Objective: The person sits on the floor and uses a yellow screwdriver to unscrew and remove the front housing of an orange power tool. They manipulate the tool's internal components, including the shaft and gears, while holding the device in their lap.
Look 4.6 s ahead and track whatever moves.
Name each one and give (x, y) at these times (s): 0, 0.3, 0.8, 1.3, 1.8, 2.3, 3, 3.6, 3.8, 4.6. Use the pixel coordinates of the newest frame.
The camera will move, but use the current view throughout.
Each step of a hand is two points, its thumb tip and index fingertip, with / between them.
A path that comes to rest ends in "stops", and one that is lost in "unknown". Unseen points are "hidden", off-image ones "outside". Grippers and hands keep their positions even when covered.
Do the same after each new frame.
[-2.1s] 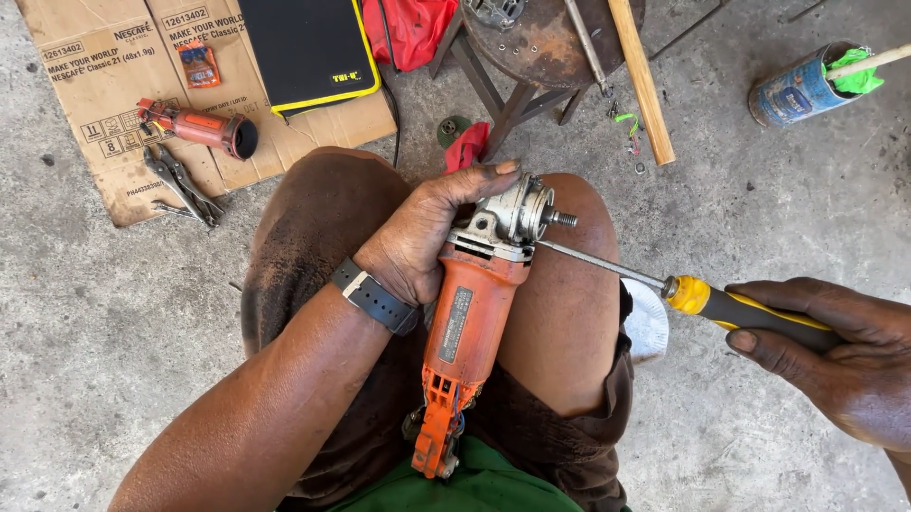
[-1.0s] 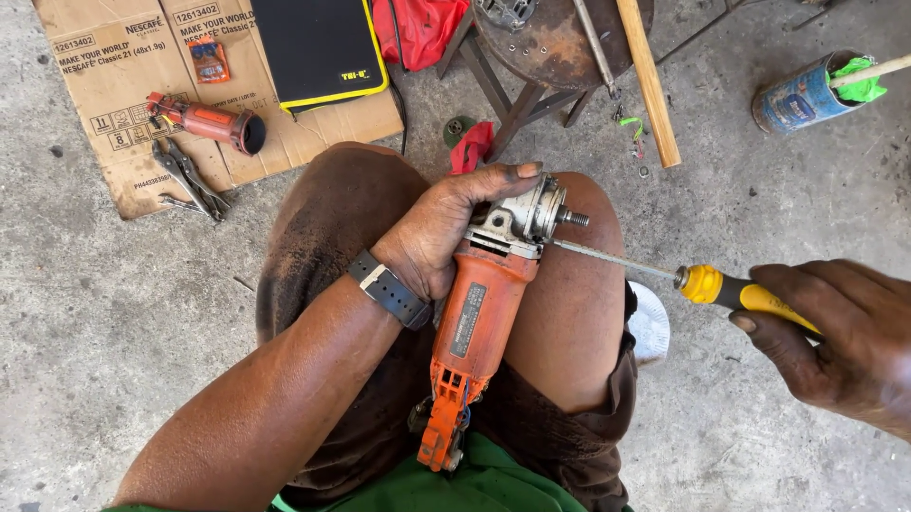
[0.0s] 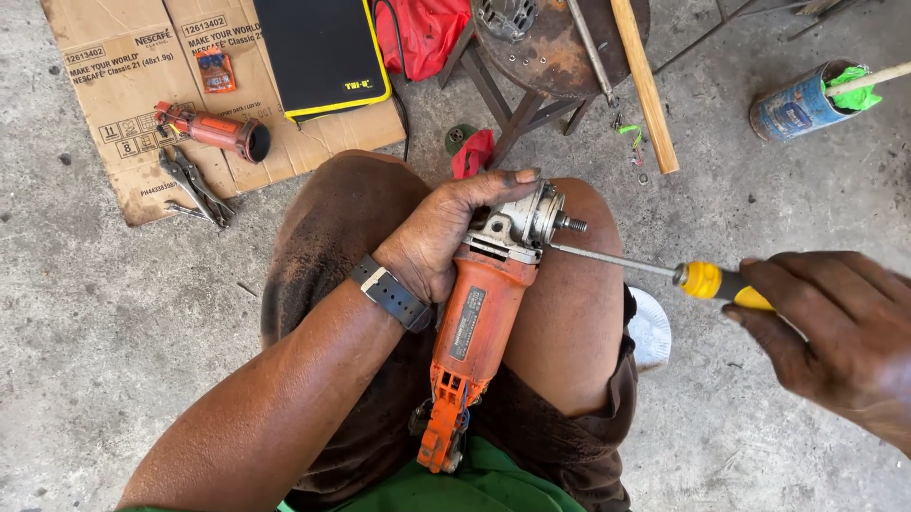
yellow and black screwdriver: (700, 279) (696, 297) (696, 296) (702, 287) (702, 290) (699, 290) (702, 278) (698, 290) (692, 293) (704, 278)
right hand: (722, 316)/(742, 279) (732, 311)/(705, 307) (736, 309)/(724, 291) (734, 318)/(736, 280) (725, 320)/(752, 276) (734, 327)/(759, 276) (732, 323)/(748, 278) (732, 314)/(740, 274) (734, 318)/(725, 314) (742, 315)/(762, 276)

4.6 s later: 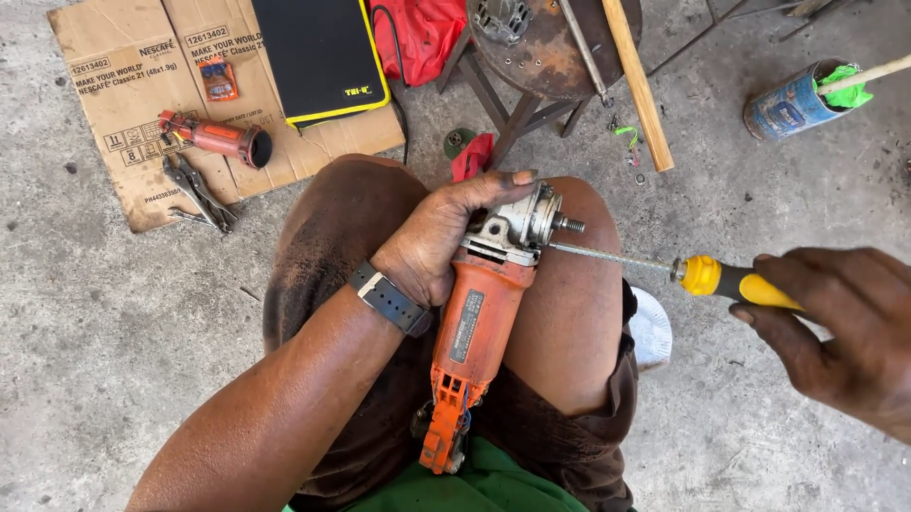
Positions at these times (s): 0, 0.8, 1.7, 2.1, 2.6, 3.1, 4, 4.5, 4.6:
yellow and black screwdriver: (700, 276) (691, 292) (697, 297) (695, 285) (692, 292) (685, 299) (699, 297) stops
right hand: (738, 312)/(757, 273) (741, 310)/(738, 293) (731, 327)/(741, 282) (733, 329)/(764, 289) (728, 338)/(752, 284) (728, 336)/(721, 299) (726, 335)/(735, 295) (733, 334)/(737, 287) (732, 339)/(735, 288)

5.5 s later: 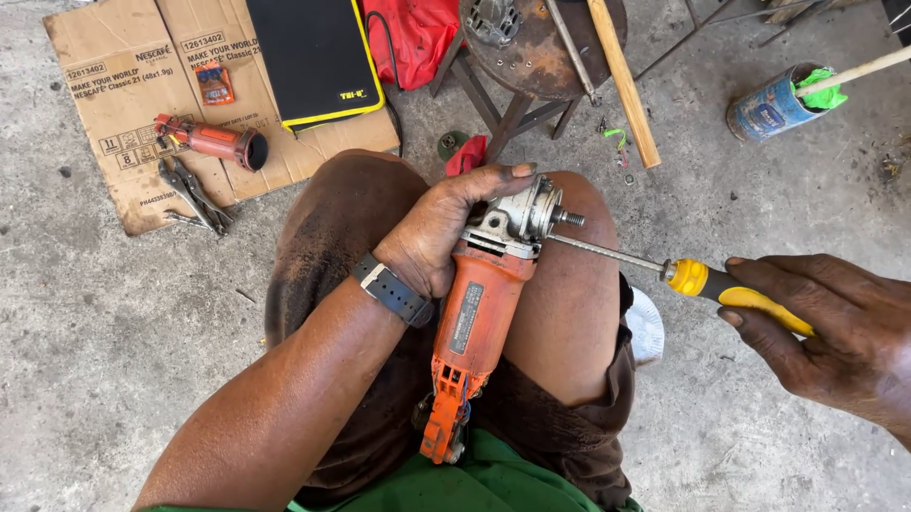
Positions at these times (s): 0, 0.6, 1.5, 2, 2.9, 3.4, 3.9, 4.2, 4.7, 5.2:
yellow and black screwdriver: (688, 277) (691, 281) (691, 283) (689, 291) (693, 281) (688, 286) (685, 297) (684, 287) (682, 293) (684, 297)
right hand: (728, 304)/(731, 266) (729, 311)/(737, 271) (738, 295)/(723, 274) (736, 325)/(723, 297) (737, 328)/(741, 280) (740, 314)/(716, 291) (731, 303)/(708, 293) (729, 325)/(744, 293) (734, 323)/(716, 288) (734, 321)/(711, 304)

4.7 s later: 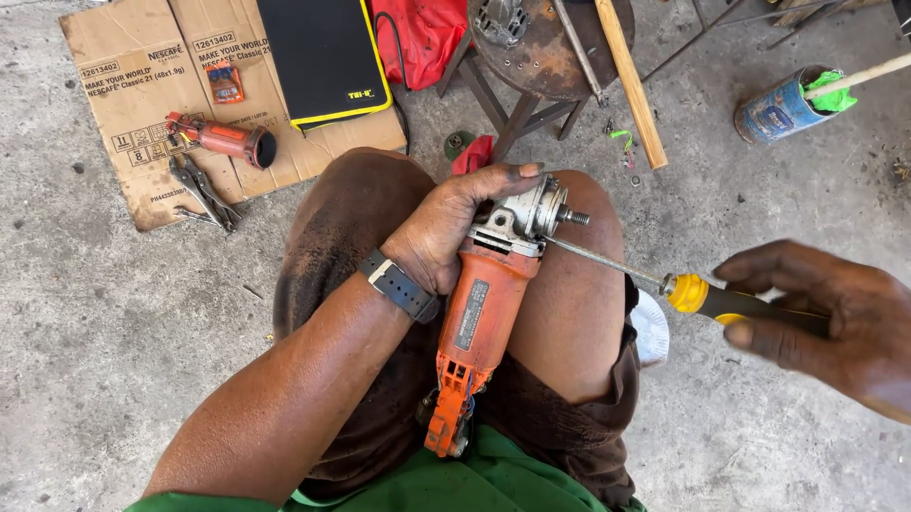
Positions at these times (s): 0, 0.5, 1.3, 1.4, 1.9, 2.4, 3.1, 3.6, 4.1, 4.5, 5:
yellow and black screwdriver: (688, 293) (690, 297) (688, 291) (692, 296) (758, 276) (738, 284) (742, 275) (745, 270) (754, 257) (737, 267) (734, 264)
left hand: (532, 177)/(545, 172) (537, 176)/(542, 179) (537, 175)/(534, 186) (535, 177)/(541, 179) (547, 200)/(560, 190) (555, 221)/(564, 202) (563, 219)/(585, 191) (564, 219)/(581, 198) (566, 201)/(578, 212) (562, 202)/(571, 212) (560, 204)/(571, 212)
right hand: (739, 324)/(721, 288) (739, 321)/(717, 304) (729, 314)/(700, 276) (738, 321)/(708, 280) (806, 327)/(810, 264) (770, 316)/(785, 288) (793, 318)/(789, 265) (805, 321)/(806, 257) (811, 310)/(837, 253) (797, 316)/(801, 250) (778, 316)/(807, 240)

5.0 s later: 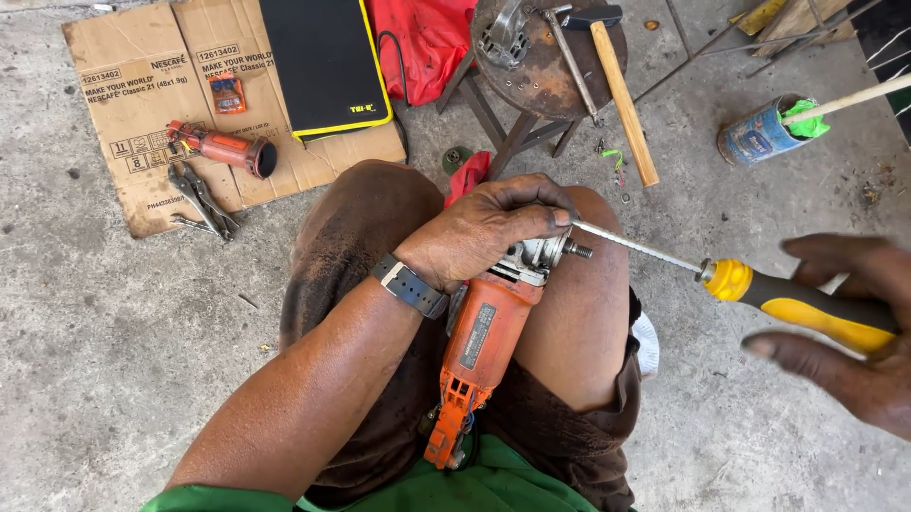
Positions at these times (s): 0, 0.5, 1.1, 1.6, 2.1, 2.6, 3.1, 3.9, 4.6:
right hand: (770, 328)/(795, 258) (771, 318)/(809, 299) (772, 322)/(770, 276) (752, 340)/(785, 275) (769, 313)/(806, 267) (765, 309)/(784, 264) (770, 327)/(797, 277) (779, 313)/(759, 294) (765, 334)/(789, 280)

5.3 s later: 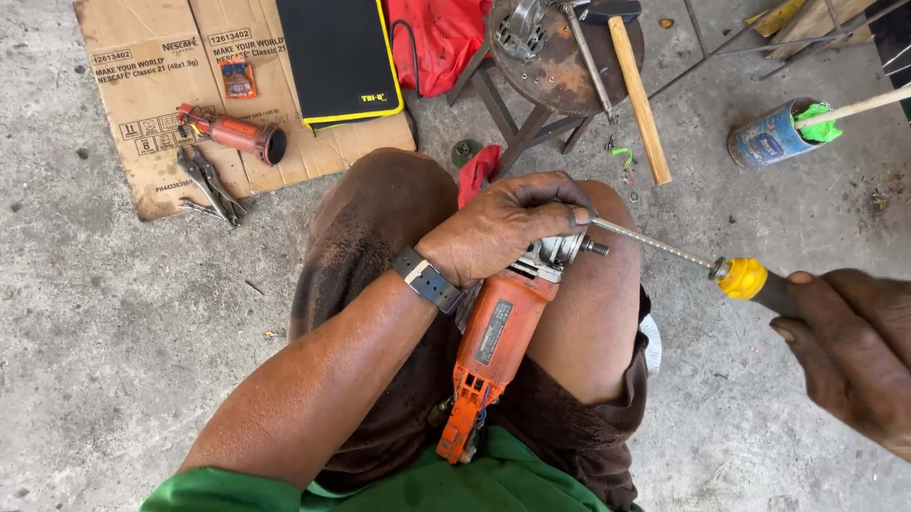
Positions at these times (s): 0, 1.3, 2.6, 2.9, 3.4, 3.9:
left hand: (583, 216)/(593, 223) (578, 215)/(588, 221) (580, 214)/(591, 226) (579, 213)/(587, 220) (575, 213)/(585, 218) (567, 190)/(591, 210)
right hand: (789, 325)/(794, 282) (768, 338)/(787, 287) (797, 299)/(770, 301) (780, 318)/(796, 269) (780, 316)/(794, 266) (781, 321)/(777, 264)

